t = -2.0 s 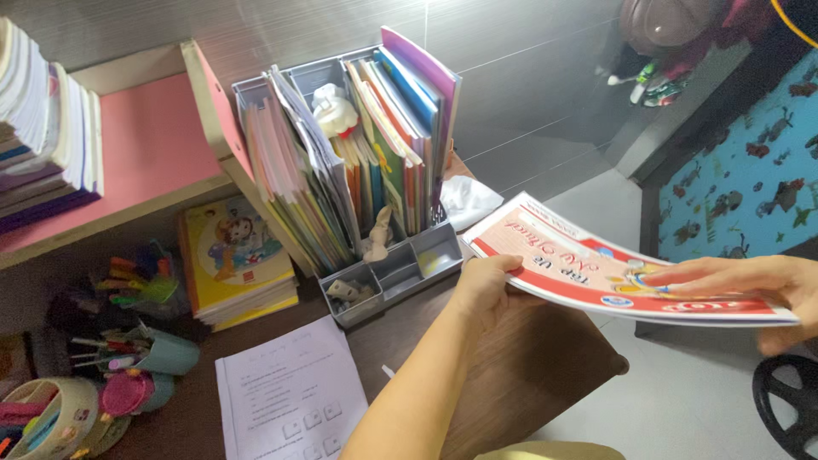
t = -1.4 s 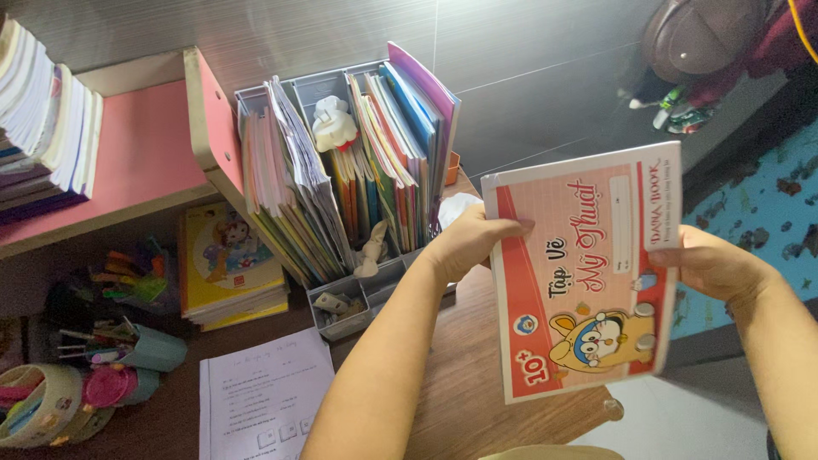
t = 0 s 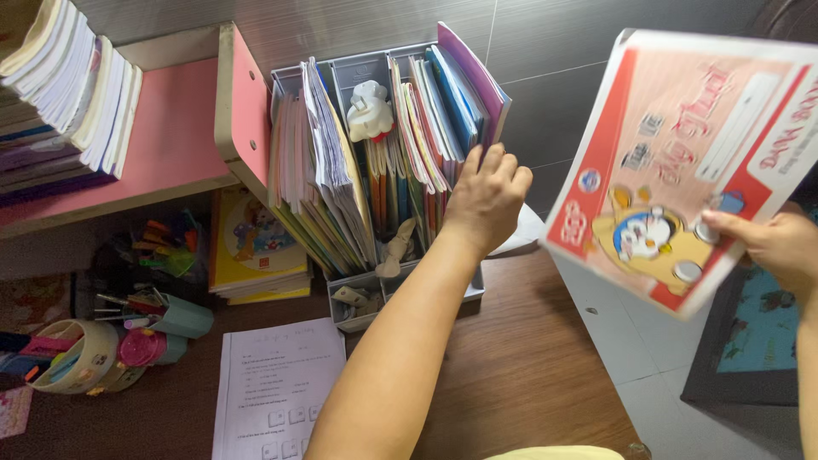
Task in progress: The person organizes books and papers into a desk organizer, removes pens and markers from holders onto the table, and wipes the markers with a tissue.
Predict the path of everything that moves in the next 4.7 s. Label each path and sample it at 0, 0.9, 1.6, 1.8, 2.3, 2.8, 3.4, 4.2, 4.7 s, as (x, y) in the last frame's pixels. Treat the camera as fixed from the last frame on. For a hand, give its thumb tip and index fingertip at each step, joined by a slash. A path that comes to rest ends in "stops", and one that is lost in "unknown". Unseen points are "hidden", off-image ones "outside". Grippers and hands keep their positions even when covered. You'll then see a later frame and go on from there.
red cartoon drawing book: (684, 169) (501, 64) (510, 68) (488, 96) (585, 140) (325, 142) (338, 137) (364, 172) (364, 172)
white printed worksheets: (279, 396) (279, 396) (279, 396) (279, 396) (279, 396) (279, 396) (279, 396) (279, 396) (267, 427)
left hand: (508, 190)/(515, 180) (480, 185)/(479, 157) (467, 183)/(480, 142) (423, 193)/(430, 143) (342, 186)/(346, 171) (331, 211)/(330, 178) (334, 220)/(340, 189) (277, 309)/(283, 275) (258, 415)/(204, 392)
right hand: (710, 219)/(712, 222) (479, 128)/(484, 141) (479, 154)/(482, 170) (509, 154)/(500, 151) (622, 209)/(622, 215) (382, 177)/(386, 167) (378, 225)/(378, 204) (391, 263)/(410, 244) (386, 397)/(393, 385)

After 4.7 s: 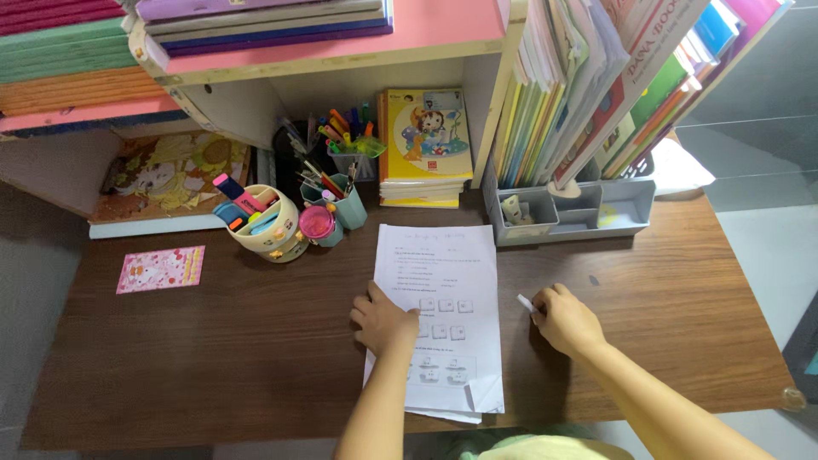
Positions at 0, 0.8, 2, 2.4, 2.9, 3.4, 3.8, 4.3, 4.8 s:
red cartoon drawing book: (633, 70) (633, 70) (633, 70) (631, 11) (739, 106) (487, 253) (436, 266) (415, 219) (556, 11)
white printed worksheets: (437, 319) (635, 376) (673, 311) stops
small white paper scrap: (527, 304) (696, 315) (706, 331) (706, 331) (706, 331) hidden hidden hidden hidden
left hand: (418, 312)/(369, 285) (568, 361)/(559, 332) (596, 225)/(601, 183) (526, 192)/(535, 150) (537, 164)/(511, 126) (444, 247)/(456, 246) (387, 263)/(391, 247) (393, 253)/(389, 238) (516, 139)/(509, 76)
right hand: (536, 316)/(541, 307) (690, 314)/(679, 319) (666, 165)/(663, 156) (625, 35)/(621, 62) outside (570, 200)/(560, 205) (516, 216)/(499, 210) (508, 130)/(488, 83) (569, 122)/(556, 87)

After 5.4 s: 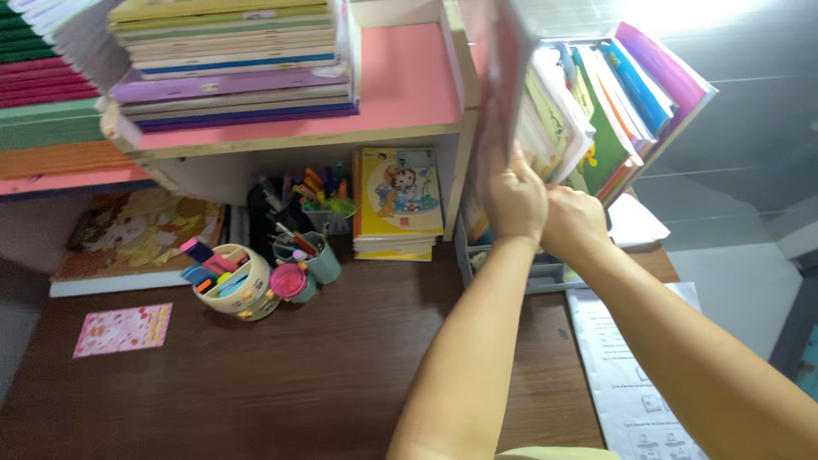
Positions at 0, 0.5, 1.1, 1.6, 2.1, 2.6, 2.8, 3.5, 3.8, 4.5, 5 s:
red cartoon drawing book: (502, 102) (492, 110) (503, 129) (494, 128) (486, 137) (478, 141) (487, 148) (482, 163) stops
left hand: (514, 141)/(503, 101) (478, 206)/(470, 194) (481, 216)/(470, 201) (499, 183)/(479, 165) (479, 204)/(480, 207) (493, 210)/(469, 197) (498, 200)/(479, 198) (478, 239)/(465, 242) (467, 300)/(449, 278) (364, 305)/(330, 265) (240, 304)/(204, 278)
right hand: (531, 214)/(538, 207) (534, 226)/(508, 164) (530, 220)/(514, 174) (544, 203)/(528, 164) (545, 236)/(546, 174) (537, 243)/(533, 184) (534, 243)/(525, 188) (534, 248)/(522, 189) (515, 259)/(513, 196) (452, 251)/(462, 205) (356, 270)/(353, 233)

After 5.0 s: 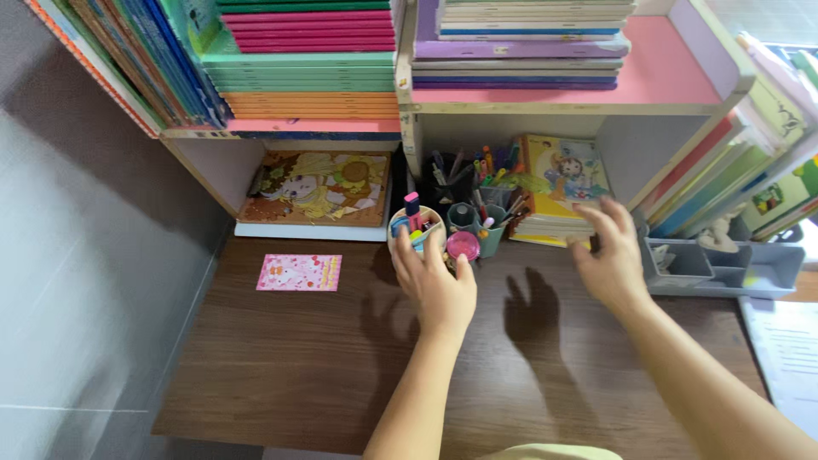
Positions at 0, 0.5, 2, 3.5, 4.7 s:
white printed worksheets: (790, 358) (790, 358) (790, 358) (790, 358) outside
round cream holder with highlighters: (417, 234) (413, 239) (788, 352) (690, 324) (696, 309)
teal brush holder with pink cup: (473, 234) (470, 238) outside (780, 372) (813, 365)
left hand: (464, 258)/(437, 228) (425, 268)/(408, 248) (779, 383)/(769, 361) (697, 358)/(686, 334) outside
right hand: (572, 243)/(577, 206) (502, 258)/(493, 226) outside (798, 392)/(805, 374) outside

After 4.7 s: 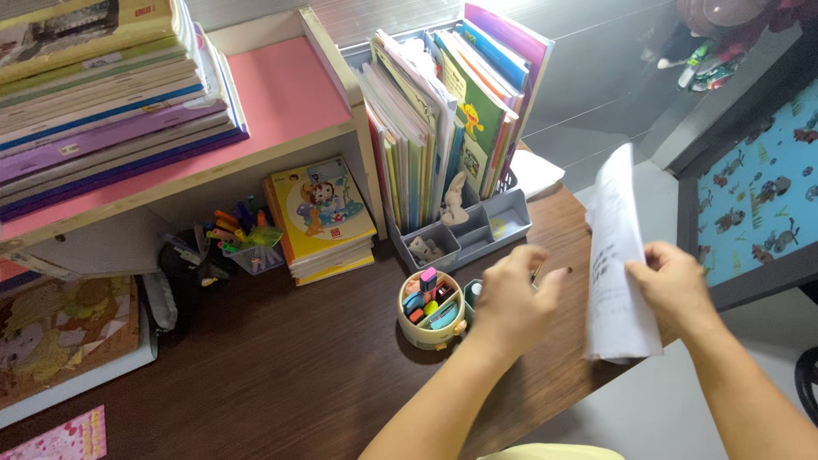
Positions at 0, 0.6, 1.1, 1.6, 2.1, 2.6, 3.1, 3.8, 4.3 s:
white printed worksheets: (619, 262) (615, 253) (676, 180) (678, 113) (563, 57) (514, 47) (547, 53) (541, 46) (541, 46)
left hand: (562, 270)/(543, 253) (591, 212)/(593, 168) (615, 143)/(624, 97) (515, 130)/(523, 106) (519, 130)/(529, 92) (524, 140)/(520, 116) (514, 135)/(528, 96) (502, 134)/(519, 94) (550, 107)/(533, 93)
right hand: (629, 266)/(634, 260) (645, 205)/(638, 197) (717, 212)/(686, 203) (702, 144)/(706, 139) (569, 81)/(571, 69) (509, 109)/(517, 85) (515, 131)/(519, 123) (533, 138)/(539, 101) (643, 79)/(656, 42)

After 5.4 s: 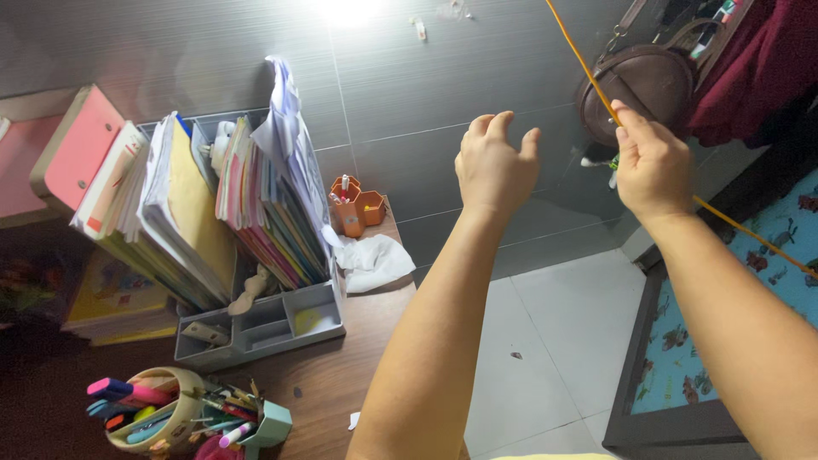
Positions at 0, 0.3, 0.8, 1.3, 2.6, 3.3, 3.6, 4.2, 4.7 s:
teal brush holder with pink cup: (249, 428) (249, 428) (249, 428) (249, 428) (249, 428) (249, 428) (249, 428) (263, 419) (337, 373)
thin orange cord: (616, 121) (601, 117) (611, 123) (601, 139) (639, 144) (639, 144) (639, 144) hidden hidden
left hand: (533, 133)/(505, 113) (578, 70)/(542, 66) (592, 67)/(579, 49) (584, 91)/(572, 79) (566, 134)/(553, 113) (480, 206)/(460, 175) (366, 265)/(347, 237) (236, 329)/(237, 318) (262, 314)/(283, 326)
right hand: (614, 128)/(620, 99) (618, 136)/(609, 113) (625, 150)/(620, 129) (618, 167)/(610, 145) (621, 186)/(669, 130) (483, 219)/(504, 166) (373, 277)/(364, 236) (271, 450)/(268, 371) (340, 396)/(350, 373)

